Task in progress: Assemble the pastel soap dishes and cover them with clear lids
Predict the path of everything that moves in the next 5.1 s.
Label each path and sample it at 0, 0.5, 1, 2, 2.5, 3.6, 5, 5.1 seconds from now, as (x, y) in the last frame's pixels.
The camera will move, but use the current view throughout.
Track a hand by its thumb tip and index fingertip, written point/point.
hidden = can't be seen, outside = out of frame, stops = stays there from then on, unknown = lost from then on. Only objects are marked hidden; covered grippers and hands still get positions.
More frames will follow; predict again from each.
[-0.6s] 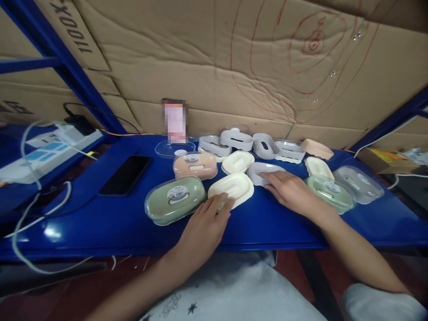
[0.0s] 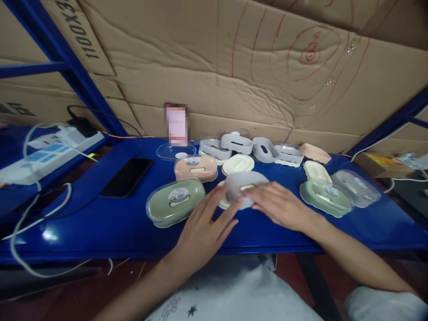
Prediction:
cream soap dish base: (226, 196) (243, 251) (241, 237) hidden hidden hidden hidden hidden
grey slotted soap dish insert: (245, 189) (243, 232) (239, 219) (237, 226) (234, 225) (188, 230) (204, 200) (204, 200)
clear lid with sticker: (239, 135) (243, 133) (237, 161) (237, 221) (235, 220) (187, 225) (203, 196) (203, 196)
cream soap dish base: (232, 191) (232, 191) (232, 191) (232, 191) (232, 191) (235, 190) (256, 210) (256, 211)
grey slotted soap dish insert: (264, 150) (264, 150) (264, 150) (264, 150) (264, 150) (264, 150) (268, 157) (270, 156)
left hand: (231, 217)/(239, 198) (228, 252)/(231, 251) (223, 239)/(227, 234) (218, 242)/(226, 224) (224, 242)/(227, 216) (172, 253)/(174, 222) (235, 240)/(263, 238) (239, 237)/(259, 227)
right hand: (257, 207)/(244, 196) (243, 134)/(240, 129) (255, 162)/(250, 160) (253, 251)/(235, 235) (251, 251)/(233, 231) (248, 205)/(239, 194) (274, 167)/(275, 164) (277, 164)/(278, 160)

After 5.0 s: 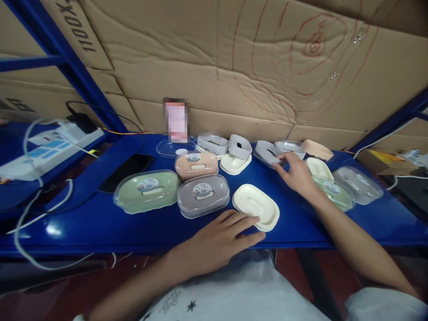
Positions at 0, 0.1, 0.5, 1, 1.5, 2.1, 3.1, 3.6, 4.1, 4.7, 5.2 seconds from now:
cream soap dish base: (256, 206) (257, 208) (252, 218) (252, 218) (251, 219) (255, 227) (251, 232) (254, 228) (254, 228) (251, 225) (258, 214)
grey slotted soap dish insert: (269, 153) (271, 152) (266, 152) (266, 155) (265, 155) (268, 197) (250, 212) (250, 211) (251, 211) (248, 208) (256, 199)
clear lid with sticker: hidden (266, 163) (268, 168) (265, 184) (265, 184) (265, 184) (265, 184) (265, 184) (260, 178) (248, 204) (257, 196)
left hand: (235, 236)/(263, 234) (240, 233)/(259, 223) (237, 235)/(253, 230) (238, 234)/(245, 231) (242, 239)/(247, 235) (238, 233)/(256, 231) (246, 239)/(248, 224) (243, 230)/(247, 221) (239, 232)/(244, 230) (240, 230)/(245, 217) (241, 230)/(247, 215)
right hand: (275, 163)/(276, 161) (278, 160)/(279, 157) (266, 176)/(265, 172) (278, 162)/(274, 156) (270, 172)/(261, 163) (277, 167)/(276, 172) (266, 236)/(246, 214) (265, 219)/(250, 190) (272, 194)/(264, 169) (272, 221)/(252, 199) (276, 214)/(262, 194)

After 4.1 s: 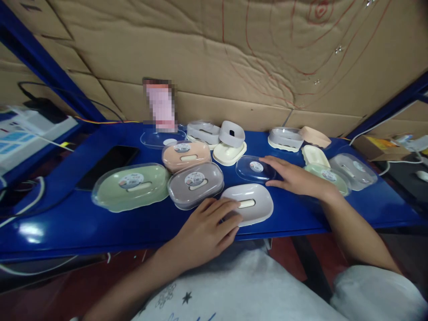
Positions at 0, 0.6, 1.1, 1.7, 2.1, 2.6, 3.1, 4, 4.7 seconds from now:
cream soap dish base: (251, 221) (248, 218) (255, 206) hidden hidden hidden hidden hidden hidden
grey slotted soap dish insert: (247, 203) (244, 201) (253, 191) (267, 148) stops
clear lid with sticker: (256, 168) (244, 196) (253, 187) (268, 144) stops
cream soap dish base: (229, 153) (229, 153) (229, 153) (233, 158) (241, 197) (241, 207) (245, 203) (245, 202) (228, 214)
grey slotted soap dish insert: (232, 134) (232, 134) (232, 134) (232, 134) (232, 134) (242, 149) (226, 162) (226, 159) (241, 192)
left hand: (235, 225)/(240, 223) (236, 223)/(241, 210) (237, 223)/(243, 208) (234, 221)/(240, 210) (247, 243)/(245, 215) (240, 230)/(234, 225) (232, 223)/(241, 218) (234, 223)/(243, 220) (223, 228)/(227, 217)
right hand: (269, 184)/(260, 158) (269, 212)/(248, 191) (273, 205)/(259, 185) (234, 179)/(227, 166) (240, 167)/(235, 142) (239, 170)/(242, 157) (240, 187)/(230, 162) (235, 175)/(233, 172) (240, 228)/(228, 204)

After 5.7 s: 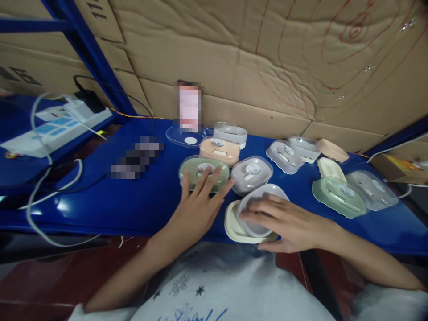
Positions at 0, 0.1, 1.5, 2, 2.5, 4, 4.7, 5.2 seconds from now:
grey slotted soap dish insert: (252, 176) (259, 169) (263, 166) stops
clear lid with sticker: (253, 172) (260, 166) (264, 162) stops
grey slotted soap dish insert: (262, 210) (262, 209) (239, 212) (239, 211) (241, 212) (238, 211) (237, 210) (235, 210)
clear lid with sticker: (230, 131) (230, 131) (230, 131) (230, 131) (230, 131) (237, 131) (238, 207) (228, 207)
green oval soap dish with clear lid: (204, 174) (214, 174) (224, 175) stops
left hand: (216, 200)/(232, 182) (218, 202)/(240, 186) (228, 234)/(229, 218) (229, 234)/(228, 225) (225, 231)/(226, 224) (225, 232)/(229, 226) (220, 229)/(220, 214) (221, 228)/(222, 217)
right hand: (259, 246)/(241, 218) (259, 245)/(240, 218) (251, 237)/(233, 224) (249, 241)/(233, 225) (243, 159)/(231, 152) (256, 147)/(251, 128) (258, 232)/(247, 208) (249, 230)/(237, 201)

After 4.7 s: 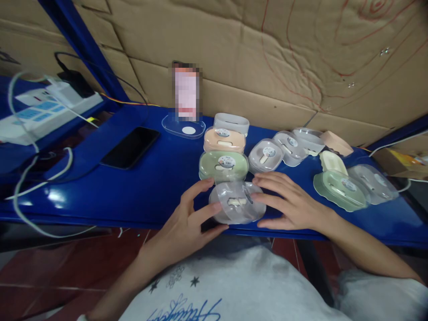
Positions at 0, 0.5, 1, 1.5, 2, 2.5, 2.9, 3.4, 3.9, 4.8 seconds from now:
grey slotted soap dish insert: (237, 203) (235, 203) (236, 202) (235, 203) (233, 202) (235, 203) (246, 210) (269, 129) (269, 126) (269, 126)
clear lid with sticker: (238, 200) (229, 200) (239, 208) (237, 199) (235, 198) (236, 199) (248, 206) (270, 126) (270, 122) (270, 122)
green oval soap dish with clear lid: (223, 166) (223, 166) (223, 166) (223, 166) (223, 166) (223, 166) (223, 166) (230, 175) (242, 184) (279, 143)
left hand: (220, 222)/(220, 207) (221, 221)/(221, 209) (218, 219)/(219, 215) (222, 226)/(227, 205) (221, 222)/(219, 200) (221, 221)/(221, 198) (223, 232)/(222, 200) (217, 189)/(224, 171) (231, 199)/(244, 174) (227, 137)/(234, 126)
right hand: (258, 225)/(248, 201) (249, 223)/(238, 193) (267, 223)/(255, 218) (253, 229)/(242, 210) (246, 221)/(233, 209) (242, 233)/(226, 217) (259, 235)/(245, 218) (276, 155)/(269, 140) (246, 208)/(236, 186) (273, 162)/(267, 146)

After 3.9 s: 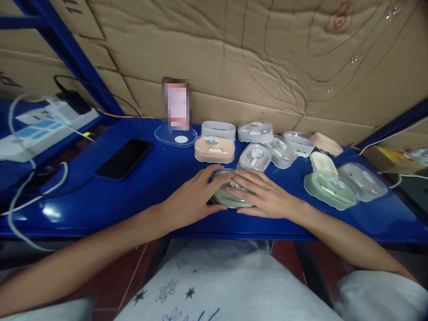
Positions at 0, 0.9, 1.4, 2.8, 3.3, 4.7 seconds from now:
grey soap dish on cream base: (218, 130) (227, 132) (215, 147) (217, 188) (217, 189) (210, 191)
clear lid with sticker: (176, 136) (176, 136) (176, 136) (183, 151) (220, 184) (210, 187)
green oval soap dish with clear lid: (232, 188) (266, 147) (261, 144) (263, 147) stops
left hand: (223, 203)/(234, 178) (220, 144)/(226, 132) (209, 163)/(210, 147) (182, 173)/(181, 168) (189, 202)/(183, 210) (213, 208)/(209, 174)
right hand: (238, 212)/(226, 191) (262, 165)/(255, 150) (258, 166)/(255, 144) (237, 211)/(235, 181) (240, 208)/(229, 181) (241, 200)/(218, 193)

